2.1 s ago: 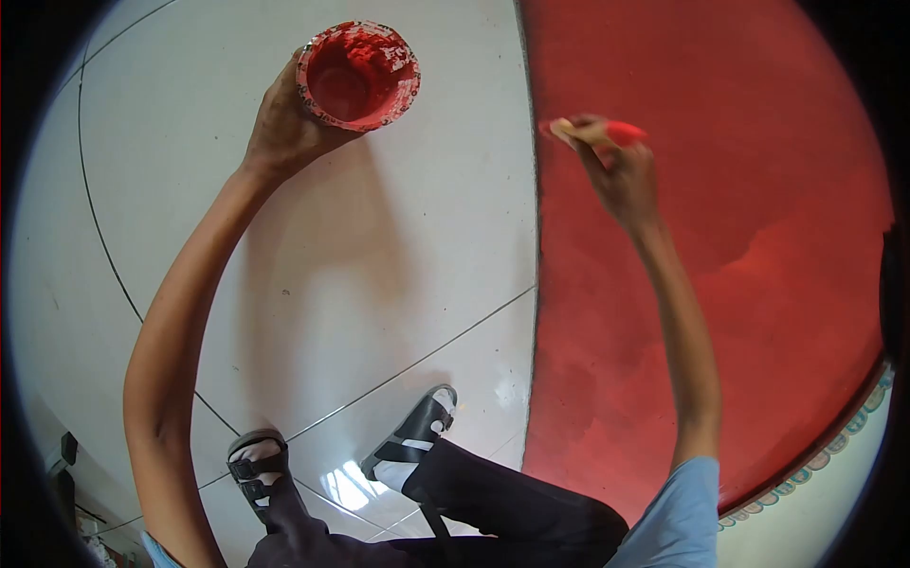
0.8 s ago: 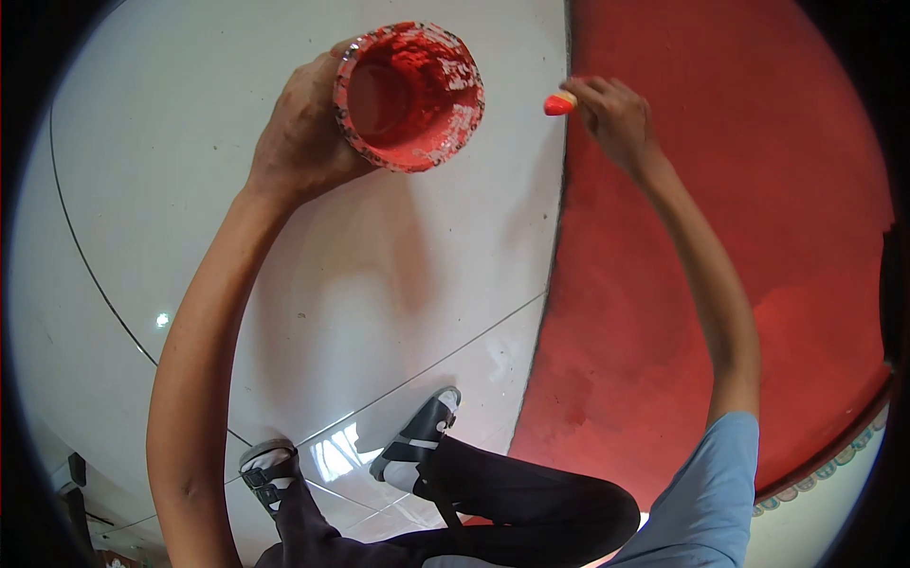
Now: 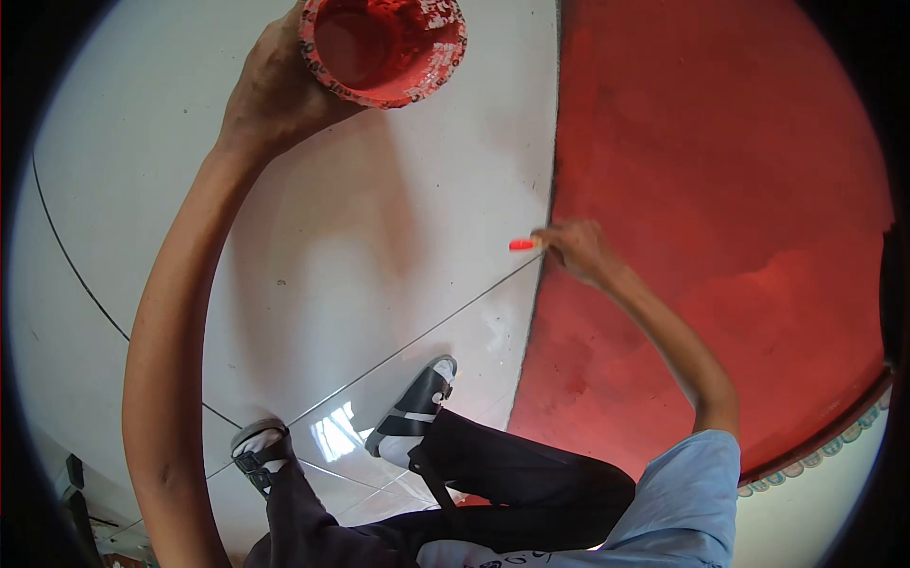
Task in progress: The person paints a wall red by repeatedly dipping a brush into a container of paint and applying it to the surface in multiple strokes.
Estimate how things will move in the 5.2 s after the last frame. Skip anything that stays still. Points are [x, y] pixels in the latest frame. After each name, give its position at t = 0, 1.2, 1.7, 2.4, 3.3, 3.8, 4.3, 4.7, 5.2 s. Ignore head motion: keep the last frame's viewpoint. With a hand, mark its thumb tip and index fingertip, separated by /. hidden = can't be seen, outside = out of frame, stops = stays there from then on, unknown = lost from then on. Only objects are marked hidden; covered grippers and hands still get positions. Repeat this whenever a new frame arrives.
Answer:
cup of red paint: [381, 43] [346, 58] [373, 134] [403, 352] [393, 367] [385, 363] [393, 446] [402, 463] [378, 457]
wooden paintbrush with red-tipped handle: [540, 241] [534, 261] [529, 309] [534, 282] [534, 176] [529, 296] [520, 353] [524, 353] [520, 327]
left hand: [361, 93]/[351, 27] [367, 89]/[350, 16] [375, 182]/[360, 103] [400, 386]/[403, 305] [395, 393]/[395, 317] [385, 394]/[387, 328] [388, 428]/[395, 394] [400, 438]/[410, 418] [390, 448]/[386, 415]
right hand: [558, 231]/[540, 220] [553, 263]/[539, 251] [545, 306]/[531, 298] [549, 285]/[535, 278] [556, 187]/[538, 176] [543, 297]/[531, 290] [533, 352]/[523, 345] [532, 354]/[524, 347] [534, 329]/[525, 325]

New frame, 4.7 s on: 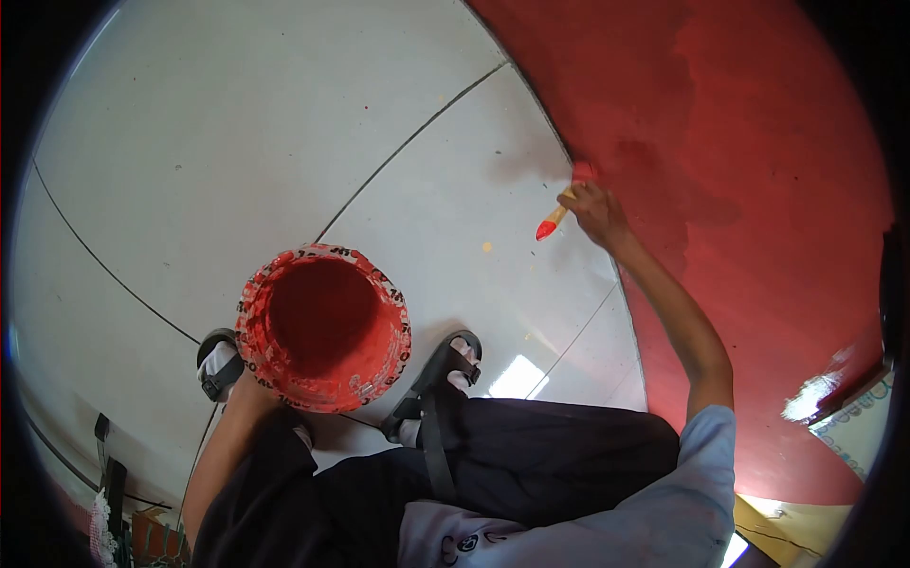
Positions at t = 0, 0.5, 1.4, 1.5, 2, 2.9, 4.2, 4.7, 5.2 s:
cup of red paint: [323, 327] [327, 344] [330, 351] [326, 347] [339, 338] [336, 361] [343, 368] [331, 348] [329, 349]
wooden paintbrush with red-tipped handle: [566, 202] [525, 151] [510, 283] [477, 295] [491, 292] [382, 327] [397, 321] [404, 326] [425, 343]
left hand: [293, 269]/[319, 247] [333, 322]/[329, 280] [340, 351]/[339, 313] [350, 358]/[337, 313] [377, 371]/[339, 308] [366, 395]/[311, 326] [392, 399]/[346, 333] [368, 370]/[339, 325] [373, 360]/[339, 306]
right hand: [578, 199]/[562, 193] [545, 147]/[528, 144] [524, 280]/[512, 276] [493, 293]/[481, 289] [473, 297]/[461, 288] [366, 361]/[363, 309] [380, 382]/[358, 333] [401, 389]/[376, 348] [431, 406]/[397, 359]

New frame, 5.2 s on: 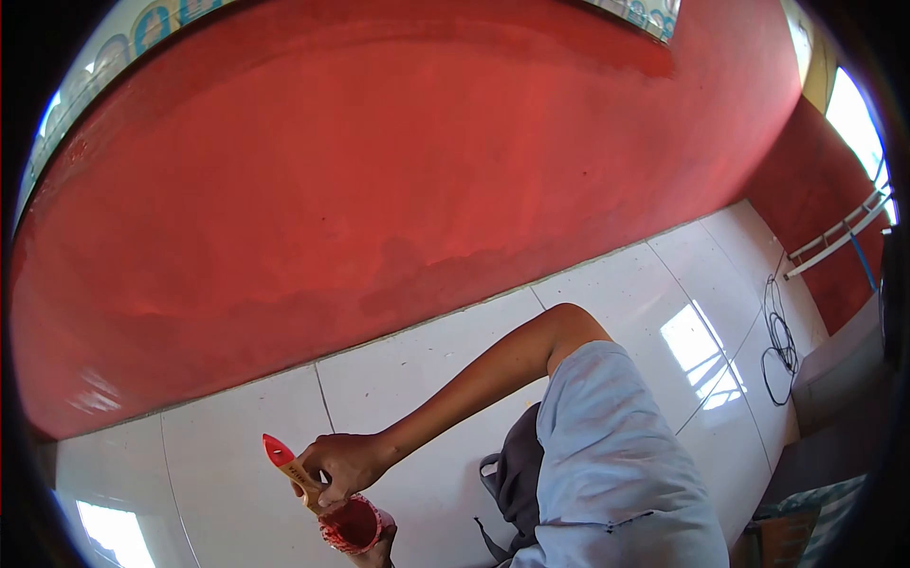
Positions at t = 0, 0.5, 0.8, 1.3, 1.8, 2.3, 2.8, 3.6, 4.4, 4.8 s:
cup of red paint: [351, 525] [350, 526] [348, 524] [351, 518] [341, 517] [345, 516] [345, 517] [347, 520] [341, 508] [344, 504]
left hand: [382, 517]/[341, 502] [380, 519]/[338, 501] [383, 520]/[346, 504] [390, 522]/[340, 503] [378, 518]/[328, 495] [380, 518]/[330, 495] [382, 518]/[333, 497] [379, 519]/[348, 506] [372, 510]/[322, 492] [375, 513]/[314, 498]

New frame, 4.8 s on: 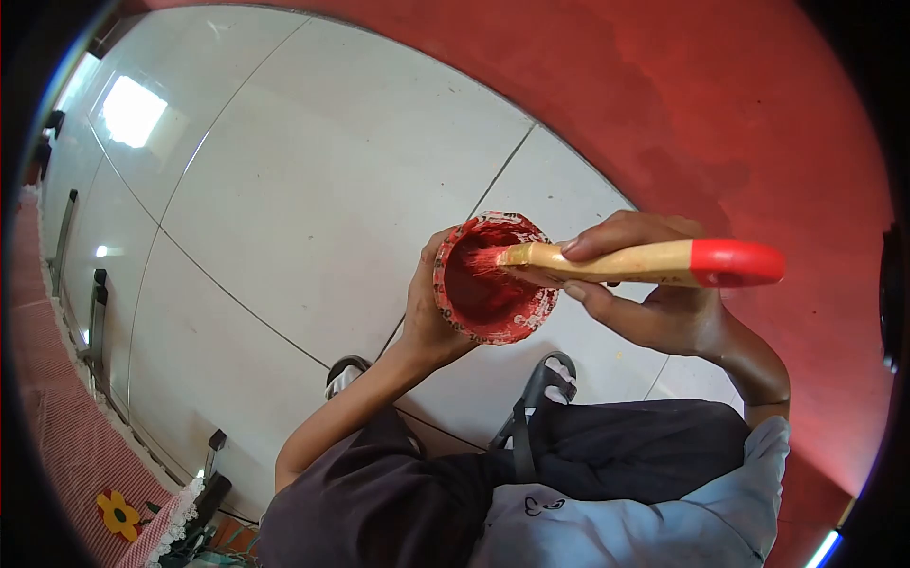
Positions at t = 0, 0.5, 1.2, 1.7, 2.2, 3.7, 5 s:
cup of red paint: [495, 278] [498, 281] [501, 279] [516, 258] [691, 229] [632, 261] [627, 251]
wooden paintbrush with red-tipped handle: [604, 263] [560, 260] [531, 272] [623, 208] [832, 238] [696, 291] [685, 284]
left hand: [509, 320]/[471, 237] [515, 321]/[478, 239] [523, 322]/[489, 237] [542, 307]/[499, 219] [689, 314]/[668, 179] [639, 291]/[626, 234] [633, 277]/[619, 222]
right hand: [577, 287]/[566, 259] [545, 285]/[527, 255] [532, 295]/[515, 272] [612, 236]/[607, 188] [832, 259]/[842, 210] [681, 295]/[691, 281] [678, 287]/[685, 277]

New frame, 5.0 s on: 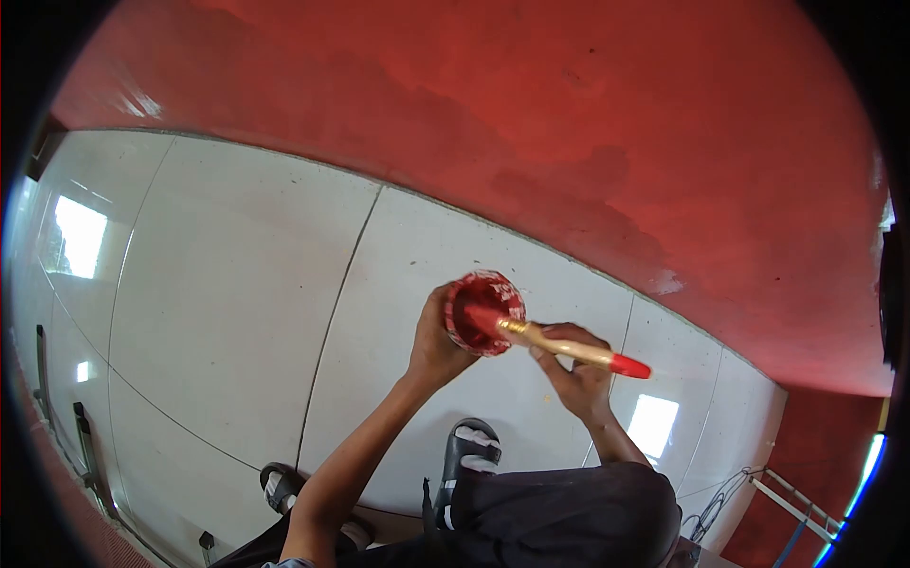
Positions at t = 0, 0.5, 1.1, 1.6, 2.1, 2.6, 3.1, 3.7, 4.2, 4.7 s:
cup of red paint: [485, 312] [484, 311] [499, 241] [377, 257] [333, 259] [277, 262] [254, 264] [248, 263] stops
wooden paintbrush with red-tipped handle: [550, 342] [557, 342] [650, 220] [459, 204] [440, 210] [396, 198] [365, 153] [407, 8] [381, 53] [391, 68]
left hand: [503, 338]/[464, 283] [503, 340]/[462, 283] [517, 280]/[467, 214] [416, 281]/[362, 235] [375, 280]/[324, 237] [326, 277]/[273, 237] [306, 276]/[253, 241] [299, 271]/[258, 248] stops
right hand: [542, 348]/[548, 334] [537, 350]/[546, 331] [652, 234]/[666, 208] [484, 190]/[455, 184] [460, 194]/[431, 188] [423, 167]/[395, 159] [381, 136]/[364, 137] [381, 28]/[344, 23] [376, 53]/[345, 47] [401, 55]/[364, 45]

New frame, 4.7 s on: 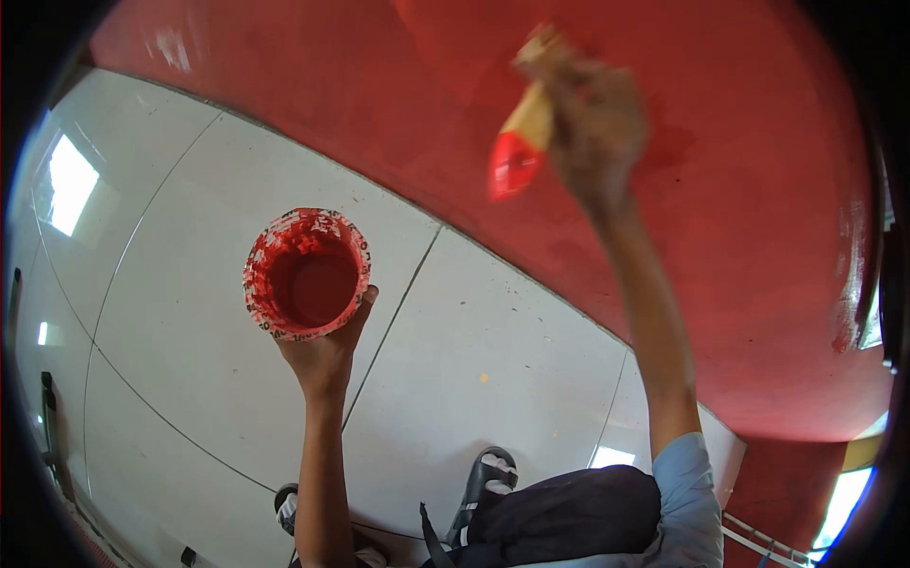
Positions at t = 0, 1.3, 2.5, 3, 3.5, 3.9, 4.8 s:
cup of red paint: [307, 274] [308, 284] [359, 290] [359, 295] [390, 301] [400, 311] [356, 313]
wooden paintbrush with red-tipped handle: [533, 106] [624, 136] [604, 247] [608, 271] [606, 286] [639, 288] [646, 254]
left hand: [370, 290]/[321, 255] [374, 308]/[328, 268] [415, 338]/[353, 277] [413, 335]/[377, 295] [440, 349]/[398, 293] [453, 365]/[411, 302] [409, 358]/[356, 304]
right hand: [541, 95]/[518, 74] [605, 137]/[596, 115] [621, 237]/[619, 228] [632, 255]/[634, 244] [622, 276]/[616, 259] [639, 280]/[641, 267] [624, 230]/[627, 217]

